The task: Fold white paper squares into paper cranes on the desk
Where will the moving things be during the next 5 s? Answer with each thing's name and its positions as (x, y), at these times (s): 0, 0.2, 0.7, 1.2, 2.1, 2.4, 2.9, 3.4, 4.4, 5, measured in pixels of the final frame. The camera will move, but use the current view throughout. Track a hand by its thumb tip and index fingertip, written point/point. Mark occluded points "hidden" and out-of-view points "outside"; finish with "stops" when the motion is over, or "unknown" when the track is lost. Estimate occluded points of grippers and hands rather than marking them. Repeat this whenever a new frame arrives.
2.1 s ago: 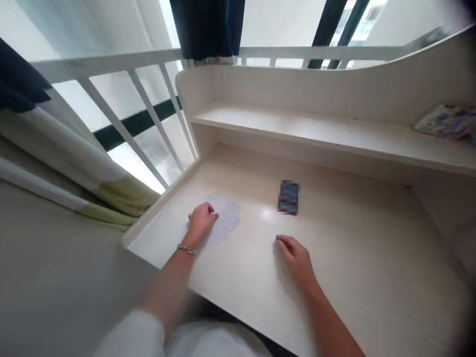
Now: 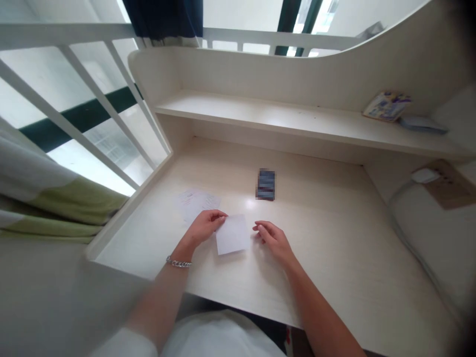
white paper square: (232, 234) (251, 239) (255, 237) (255, 235) (260, 235) stops
left hand: (226, 219)/(229, 219) (247, 222)/(248, 221) (246, 218)/(245, 215) (243, 234)/(244, 231) (252, 242)/(253, 241) (250, 234)/(248, 225) (250, 232)/(245, 225) stops
right hand: (261, 228)/(256, 225) (266, 233)/(268, 230) (271, 232)/(272, 230) (277, 237)/(277, 228) (272, 243)/(270, 234) (272, 238)/(274, 229) (272, 236)/(276, 234) stops

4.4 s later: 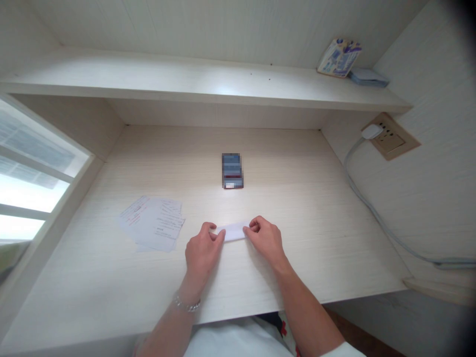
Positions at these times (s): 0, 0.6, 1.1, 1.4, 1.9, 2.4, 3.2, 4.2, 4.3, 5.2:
left hand: (222, 232)/(216, 229) (221, 232)/(216, 229) (222, 232)/(216, 230) (223, 233)/(216, 230) (222, 234)/(219, 235) (221, 243)/(221, 238) (226, 261)/(232, 244) (225, 250)/(229, 245) (224, 249)/(229, 245) (228, 227)/(231, 225)
right hand: (249, 229)/(250, 229) (249, 229)/(250, 229) (248, 229)/(250, 228) (247, 229)/(249, 226) (244, 232)/(238, 230) (226, 261)/(226, 238) (230, 267)/(232, 243) (240, 258)/(239, 239) (247, 253)/(244, 238) (241, 227)/(237, 227)

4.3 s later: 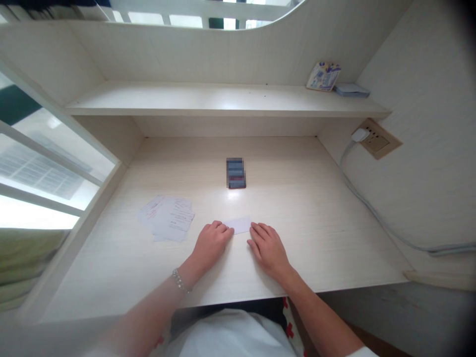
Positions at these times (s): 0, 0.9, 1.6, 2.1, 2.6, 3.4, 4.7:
white paper square: (238, 226) (237, 217) (239, 213) (239, 215) (240, 218) (238, 221) (240, 225)
left hand: (229, 237)/(233, 235) (233, 217)/(235, 216) (232, 205)/(233, 206) (229, 208)/(230, 211) (234, 212)/(233, 213) (234, 214)/(235, 215) (235, 219)/(237, 222)
right hand: (250, 241)/(247, 229) (243, 218)/(240, 218) (243, 206)/(242, 209) (247, 207)/(246, 211) (249, 211)/(247, 213) (242, 213)/(241, 216) (245, 218)/(244, 219)

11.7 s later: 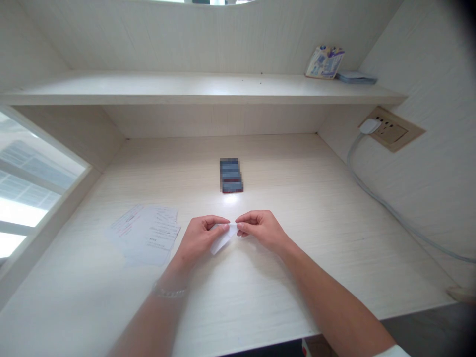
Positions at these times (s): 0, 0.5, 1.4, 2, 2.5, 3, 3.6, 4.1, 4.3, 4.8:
left hand: (229, 226)/(231, 224) (232, 229)/(234, 228) (227, 229)/(231, 226) (225, 225)/(226, 218) (225, 228)/(227, 220) (221, 223)/(219, 215) (225, 228)/(226, 221) (227, 231)/(229, 224) (224, 228)/(223, 221) (219, 222)/(219, 217)
right hand: (238, 226)/(235, 224) (235, 230)/(233, 232) (233, 232)/(232, 232) (234, 230)/(234, 231) (236, 232)/(235, 237) (243, 218)/(242, 226) (237, 231)/(237, 235) (236, 233)/(234, 238) (240, 233)/(238, 239) (237, 225)/(235, 225)

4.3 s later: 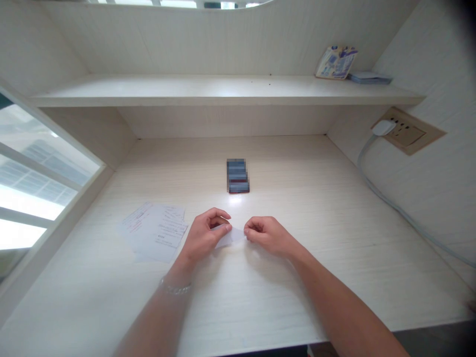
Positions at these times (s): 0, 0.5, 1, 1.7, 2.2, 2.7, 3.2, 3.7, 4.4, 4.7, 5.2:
white paper square: (232, 237) (228, 232) (234, 248) (238, 238) (225, 229) (235, 233) (240, 223) (240, 232) (237, 238) stops
left hand: (232, 228)/(231, 221) (228, 221)/(227, 216) (235, 236)/(239, 239) (239, 228)/(240, 232) (225, 219)/(224, 222) (226, 218)/(229, 215) (236, 226)/(237, 224) (235, 227)/(238, 220) (234, 228)/(239, 227) (236, 228)/(237, 223) (236, 225)/(236, 220)
right hand: (248, 233)/(246, 239) (245, 224)/(243, 225) (246, 234)/(246, 237) (249, 229)/(246, 231) (260, 226)/(259, 230) (251, 225)/(248, 225) (253, 214)/(249, 214) (246, 227)/(245, 226) (245, 227)/(240, 228) (242, 231)/(239, 228) (241, 230)/(239, 228)

